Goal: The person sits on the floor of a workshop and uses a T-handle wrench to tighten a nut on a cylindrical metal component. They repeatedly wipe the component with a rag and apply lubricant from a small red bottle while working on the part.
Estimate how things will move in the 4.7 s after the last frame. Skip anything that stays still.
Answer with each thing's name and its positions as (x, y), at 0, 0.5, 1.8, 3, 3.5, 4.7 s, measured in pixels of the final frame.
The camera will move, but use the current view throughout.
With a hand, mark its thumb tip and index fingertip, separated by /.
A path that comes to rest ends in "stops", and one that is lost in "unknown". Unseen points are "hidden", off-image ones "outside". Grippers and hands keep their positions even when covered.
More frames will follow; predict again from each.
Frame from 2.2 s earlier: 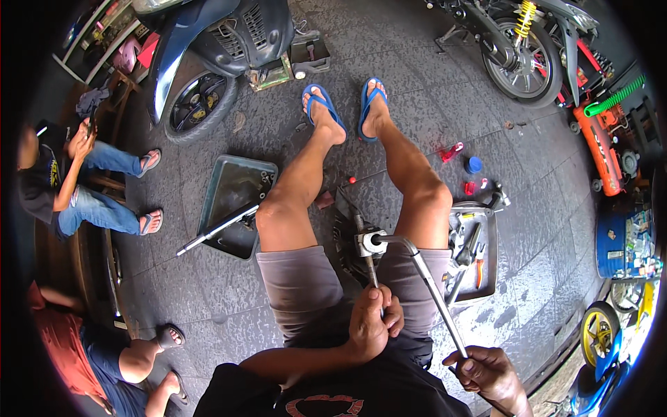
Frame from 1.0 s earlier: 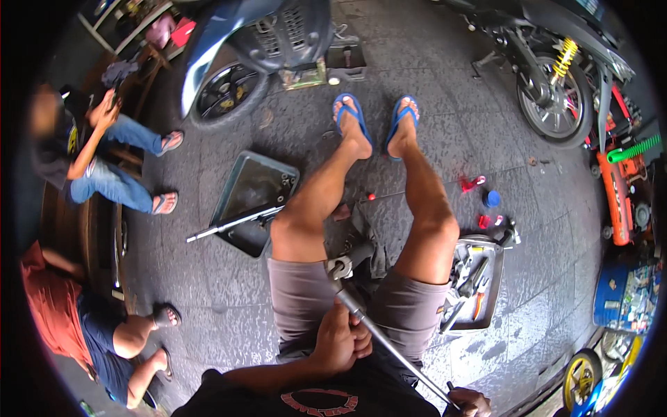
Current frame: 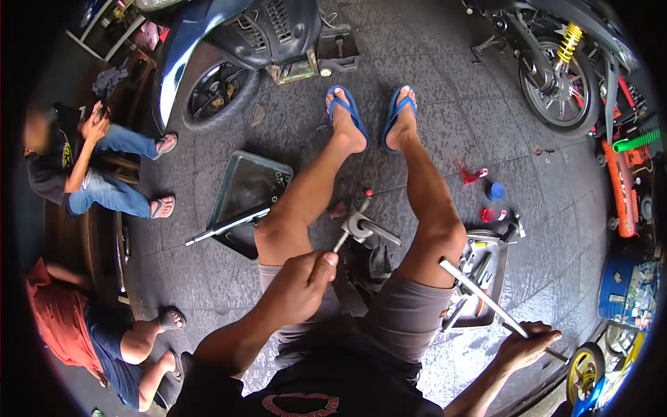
motorcycle fork leg (metal cylinder): (356, 226) (359, 218) (403, 221) (412, 206) (401, 205) (389, 220)
long steel axle bolt: (342, 241) (346, 236) (371, 256) (373, 231) (369, 230) (353, 256)
L-shaped hex key: (377, 229) (377, 191) (413, 199) (434, 204) hidden (383, 220)
long chrome pipe: (495, 308) (475, 316) hidden hidden hidden hidden
left hand: (333, 255)/(328, 279) (341, 251)/(336, 274) (419, 225)/(407, 216) (424, 222)/(419, 206) (426, 215)/(421, 196) (407, 230)/(391, 219)
right hand: (557, 335)/(535, 334) (493, 324)/(489, 331) (431, 207)/(415, 198) (429, 187)/(433, 159) (400, 220)/(396, 198) (368, 243)/(374, 229)

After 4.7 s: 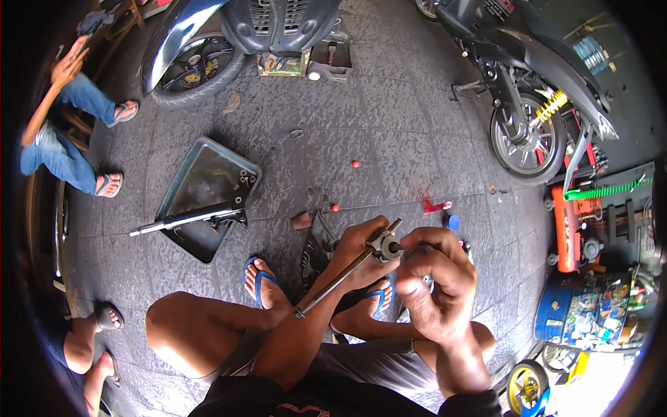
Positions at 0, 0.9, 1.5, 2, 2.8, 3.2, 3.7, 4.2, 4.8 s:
motorcycle fork leg (metal cylinder): (384, 245) (385, 242) (381, 246) (385, 245) (390, 249) (387, 246) (388, 247) (399, 252) (396, 253)
long steel axle bolt: (342, 276) (343, 273) (343, 275) (346, 277) (352, 280) (349, 277) (350, 276) (362, 285) (356, 281)
L-shaped hex key: (419, 253) (415, 246) (407, 253) (421, 239) (444, 251) (439, 250) (454, 255) (470, 249) (459, 259)
left hand: (399, 257)/(386, 245) (408, 252)/(391, 242) (404, 254)/(389, 243) (405, 253)/(390, 243) (407, 255)/(395, 249) (405, 257)/(393, 246) (405, 260)/(396, 246) (412, 263)/(402, 252) (413, 265)/(400, 248)
right hand: (404, 274)/(407, 260) (395, 273)/(423, 249) (403, 249)/(417, 235) (408, 249)/(421, 230) (417, 253)/(429, 231) (417, 249)/(422, 230) (424, 246)/(418, 243) (451, 250)/(435, 243) (425, 257)/(428, 245)

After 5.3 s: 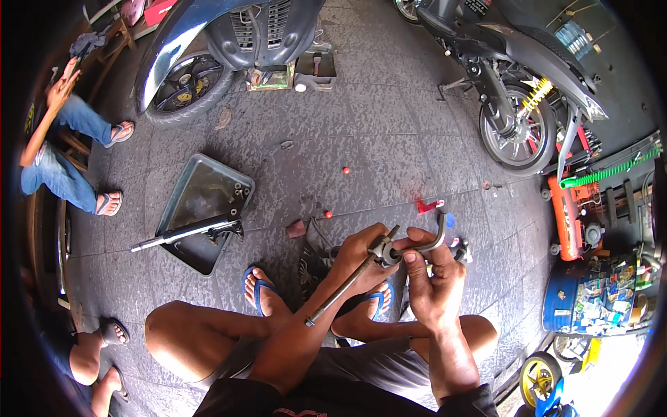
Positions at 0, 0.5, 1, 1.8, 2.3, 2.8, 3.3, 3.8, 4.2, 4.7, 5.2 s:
motorcycle fork leg (metal cylinder): (382, 251) (386, 253) (384, 249) (327, 235) (281, 249) (278, 254) (313, 244) (318, 240) (317, 236) (330, 223) (373, 245)
long steel axle bolt: (347, 283) (351, 284) (349, 280) (293, 260) (296, 273) (312, 275) (284, 264) (287, 262) (284, 259) (291, 254) (349, 283)
L-shaped hex key: (431, 244) (439, 240) (456, 233) (382, 253) (385, 242) stops
small clear bottle of red oil: hidden hidden hidden (448, 241) (448, 241) (448, 241) (449, 235) (449, 229) (489, 168) (503, 158) (452, 225)
dark dirty rag: (316, 266) (316, 266) (316, 266) (316, 266) (335, 288) (328, 275) (344, 290) stops
small dark bolt: hidden hidden (410, 247) (372, 252) (366, 252) stops
left hand: (400, 260)/(386, 247) (400, 262)/(388, 248) (396, 257)/(389, 243) (354, 238)/(345, 228) (345, 241)/(332, 234) (355, 252)/(343, 241) (347, 242)/(339, 235) (350, 239)/(342, 233) (347, 240)/(338, 232) (354, 230)/(346, 225) (389, 249)/(365, 209)
right hand: (408, 253)/(410, 234) (421, 247)/(419, 232) (442, 235)/(437, 219) (368, 256)/(378, 256) (309, 256)/(315, 252) (309, 258)/(313, 254) (435, 228)/(451, 231) (450, 226)/(457, 224) (481, 164)/(487, 152) (495, 145)/(499, 128) (447, 220)/(452, 199)

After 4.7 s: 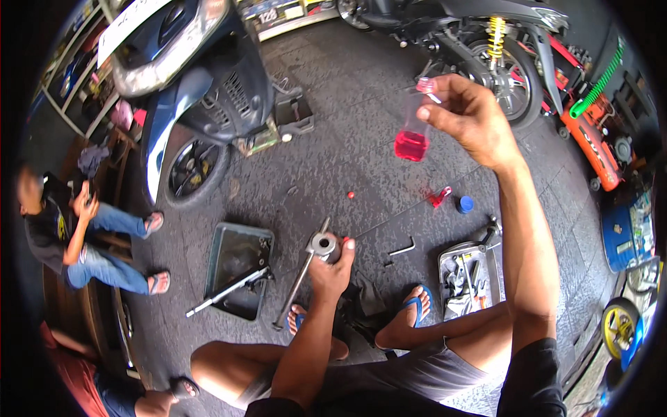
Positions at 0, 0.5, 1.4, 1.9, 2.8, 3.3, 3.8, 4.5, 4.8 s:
motorcycle fork leg (metal cylinder): (325, 246) (361, 255) (321, 239) (307, 255) (300, 266) (297, 272) stops
long steel axle bolt: (298, 280) (348, 294) (288, 270) (288, 273) (287, 268) (289, 265) (294, 263) (298, 260) (302, 261)
small clear bottle of red oil: (416, 125) (415, 211) (363, 243) (341, 258) (336, 267) (330, 272) (327, 277) stops
left hand: (350, 246)/(340, 243) (378, 254)/(342, 225) (320, 257)/(330, 210) (306, 271)/(321, 234) (298, 282)/(317, 254) (299, 285)/(314, 262) (295, 288)/(312, 268) stops
right hand: (423, 115)/(426, 95) (420, 208)/(420, 186) (360, 255)/(362, 233) (344, 266)/(343, 245) (340, 276)/(337, 257) (337, 282)/(333, 264) (333, 286)/(329, 271) stops

